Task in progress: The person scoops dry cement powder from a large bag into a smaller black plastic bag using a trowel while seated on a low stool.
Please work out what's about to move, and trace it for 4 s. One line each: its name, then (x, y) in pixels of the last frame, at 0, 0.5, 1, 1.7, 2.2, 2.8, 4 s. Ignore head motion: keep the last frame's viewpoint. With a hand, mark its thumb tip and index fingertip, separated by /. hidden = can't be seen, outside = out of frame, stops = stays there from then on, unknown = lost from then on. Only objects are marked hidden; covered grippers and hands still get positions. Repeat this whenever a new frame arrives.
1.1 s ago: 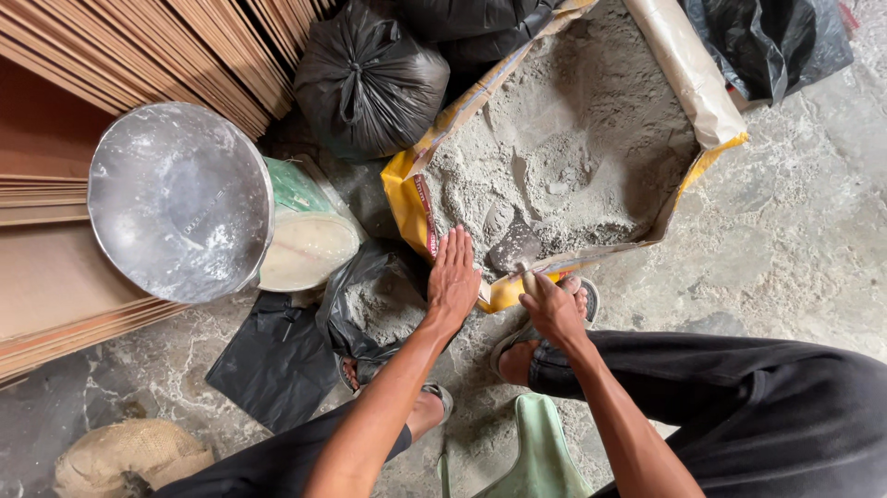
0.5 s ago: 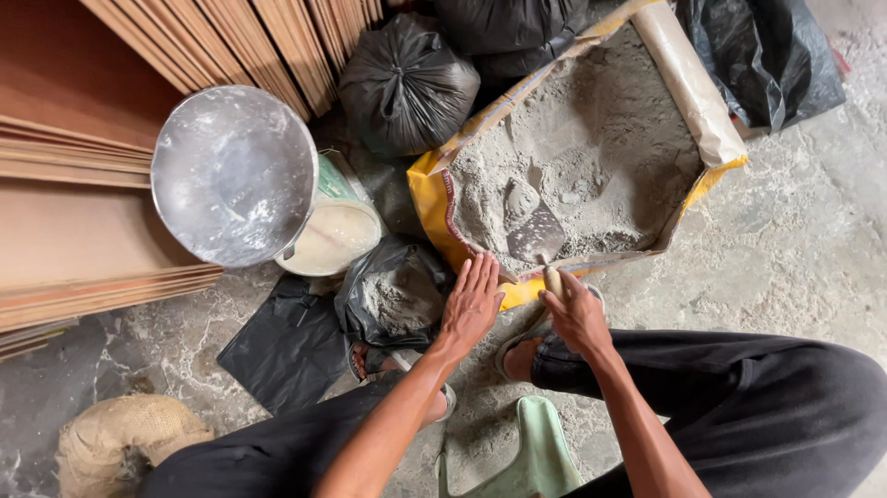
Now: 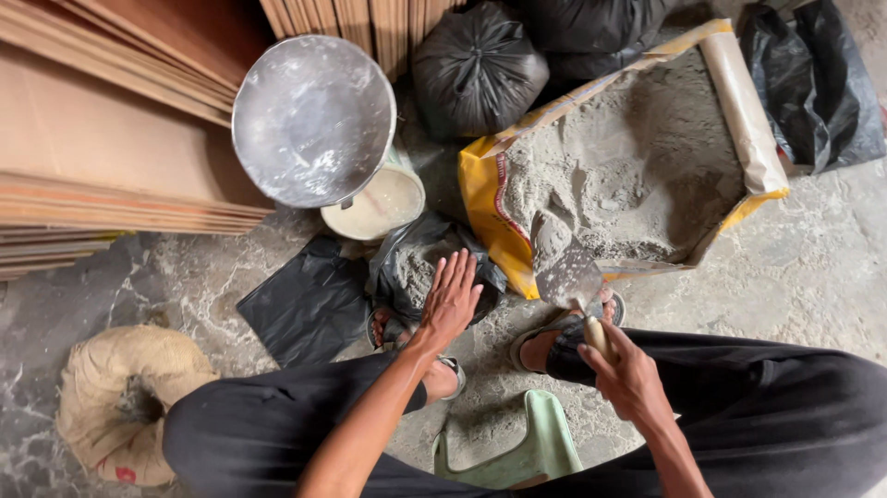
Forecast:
metal trowel with wooden handle: (575, 290) (478, 302) (465, 290) (467, 268) (467, 288) (456, 291) (598, 260)
left hand: (482, 287)/(474, 255) (423, 304)/(411, 281) (421, 301)/(408, 280) (407, 259)/(398, 238) (409, 294)/(402, 274) (416, 302)/(409, 278) (540, 223)/(529, 192)
right hand: (583, 348)/(594, 323) (500, 348)/(503, 325) (487, 354)/(482, 313) (484, 309)/(474, 275) (490, 340)/(477, 303) (476, 352)/(469, 315) (604, 310)/(617, 289)

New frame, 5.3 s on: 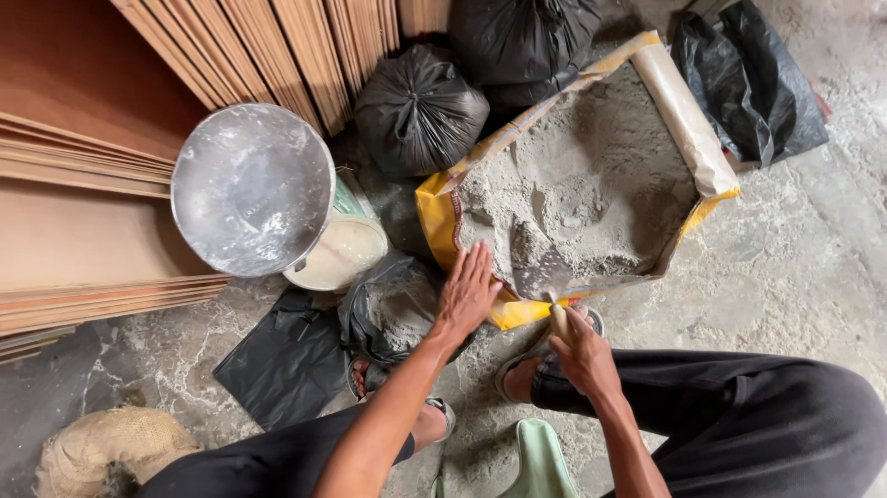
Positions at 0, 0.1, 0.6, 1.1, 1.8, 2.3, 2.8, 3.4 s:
metal trowel with wooden handle: (546, 285) (551, 285) (528, 320) (436, 341) (419, 334) (425, 339) (427, 335) (489, 349)
left hand: (501, 283)/(489, 252) (499, 299)/(488, 265) (406, 333)/(387, 308) (392, 352)/(377, 334) (389, 350)/(371, 335) (390, 352)/(373, 336) (392, 348)/(375, 325) (406, 288)/(395, 257)
right hand: (547, 339)/(557, 309) (555, 344)/(567, 314) (549, 394)/(559, 352) (478, 391)/(455, 366) (461, 392)/(440, 351) (464, 391)/(446, 355) (457, 387)/(443, 355) (529, 440)/(515, 380)

